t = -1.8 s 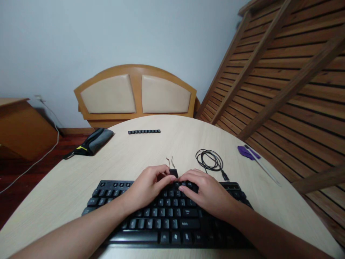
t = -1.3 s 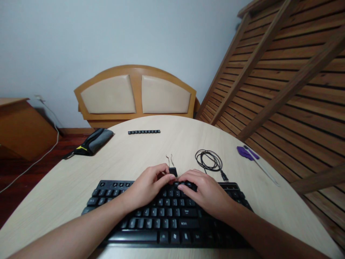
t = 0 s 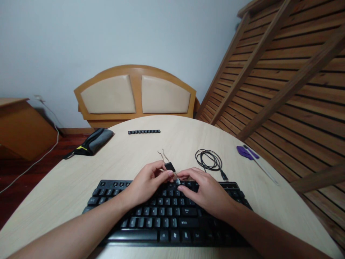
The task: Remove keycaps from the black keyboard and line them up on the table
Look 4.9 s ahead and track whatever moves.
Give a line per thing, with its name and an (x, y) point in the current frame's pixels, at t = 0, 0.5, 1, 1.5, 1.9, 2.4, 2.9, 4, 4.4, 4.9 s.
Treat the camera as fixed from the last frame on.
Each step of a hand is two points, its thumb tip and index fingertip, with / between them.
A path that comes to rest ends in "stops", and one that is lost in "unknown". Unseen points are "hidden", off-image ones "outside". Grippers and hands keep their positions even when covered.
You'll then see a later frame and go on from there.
black keycap: (177, 182) (177, 183) (177, 184) (180, 180) (183, 174) (184, 171) (182, 156) (164, 130) (162, 131) (161, 130)
left hand: (174, 171)/(173, 178) (174, 172)/(172, 180) (175, 173)/(172, 181) (173, 170)/(170, 178) (171, 169)/(169, 177) (171, 167)/(170, 175) (170, 167)/(168, 174) stops
right hand: (181, 186)/(177, 179) (180, 190)/(174, 184) (179, 191)/(175, 187) (182, 183)/(179, 180) (186, 176)/(182, 173) (186, 173)/(182, 169) (184, 158)/(182, 155) (165, 133)/(167, 130) (165, 132)/(163, 129) (163, 132)/(161, 129)

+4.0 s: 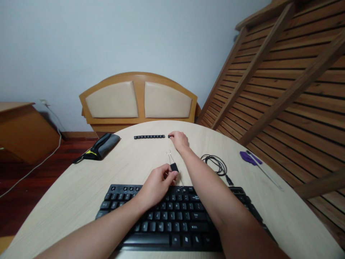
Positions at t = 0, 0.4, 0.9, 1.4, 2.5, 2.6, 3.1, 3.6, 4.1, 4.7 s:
black keycap puller with wire ends: (174, 168) (174, 168) (174, 168) (174, 167) (173, 168) (174, 168) (177, 170) (179, 173) (183, 175) (177, 170)
black keyboard: (180, 214) (180, 214) (180, 214) (180, 214) (180, 214) (180, 214) (180, 214) (180, 214) (177, 215) (170, 217)
left hand: (178, 171)/(176, 179) (177, 171)/(175, 179) (178, 172)/(175, 179) (177, 171)/(175, 179) (178, 171)/(175, 179) (178, 171)/(175, 179) (181, 174)/(179, 183) (182, 178)/(180, 185) (186, 181)/(180, 190) (180, 174)/(179, 183)
right hand: (170, 138)/(171, 136) (169, 137)/(167, 135) (168, 137)/(166, 135) (169, 137)/(168, 132) (169, 138)/(171, 135) (171, 140)/(172, 136) (192, 178)/(192, 183) (195, 191)/(189, 189) (194, 191)/(190, 191) (190, 193)/(184, 190)

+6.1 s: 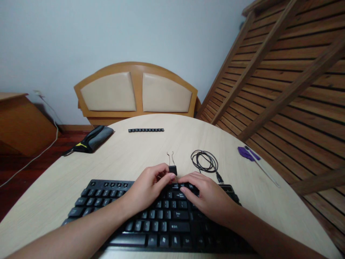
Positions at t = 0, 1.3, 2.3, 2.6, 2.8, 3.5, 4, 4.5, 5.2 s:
right hand: (182, 187)/(176, 184) (182, 187)/(176, 185) (182, 188)/(178, 187) (181, 187)/(176, 184) (179, 188)/(177, 186) (178, 186)/(173, 186) (180, 184)/(177, 182) (181, 192)/(178, 177) (179, 193)/(178, 189)

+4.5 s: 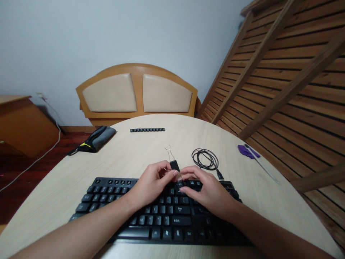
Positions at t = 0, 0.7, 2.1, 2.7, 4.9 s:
black keycap: (180, 184) (179, 186) (186, 158) (172, 125) (168, 128)
left hand: (179, 171)/(176, 179) (179, 173)/(175, 181) (174, 165)/(171, 173) stops
right hand: (182, 189)/(180, 174) (180, 189)/(179, 186) (186, 160)/(183, 156) (172, 126)/(171, 124) (167, 131)/(169, 128)

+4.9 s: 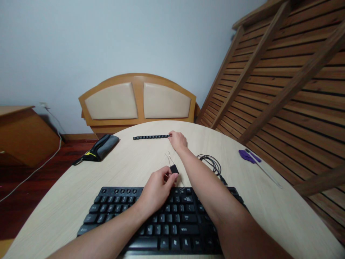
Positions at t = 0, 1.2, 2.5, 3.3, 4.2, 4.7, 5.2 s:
left hand: (177, 173)/(174, 181) (178, 173)/(175, 181) (182, 177)/(181, 184) (182, 177)/(177, 183) (182, 177)/(180, 184) (175, 169)/(173, 175) (179, 175)/(178, 182)
right hand: (169, 138)/(171, 135) (176, 150)/(178, 144) (194, 194)/(189, 191) (189, 194)/(185, 191) (190, 193)/(185, 192) (185, 187)/(186, 193) (188, 183)/(181, 183)

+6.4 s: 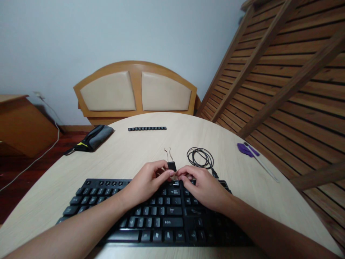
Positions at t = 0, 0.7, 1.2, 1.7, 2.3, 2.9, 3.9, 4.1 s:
black keycap puller with wire ends: (172, 166) (175, 173) (177, 175) (176, 172) (174, 168) (173, 167) (171, 164) (171, 164)
left hand: (174, 171)/(172, 179) (177, 177)/(174, 182) (178, 180)/(175, 186) (177, 177)/(176, 183) (175, 175)/(173, 181) (174, 172)/(171, 181) (174, 170)/(171, 178) (174, 170)/(171, 178)
right hand: (183, 176)/(175, 177) (183, 181)/(177, 181) (180, 185)/(180, 185) (181, 185)/(179, 184) (181, 185)/(177, 182) (179, 184)/(176, 183) (179, 186)/(174, 178) (179, 185)/(174, 178)

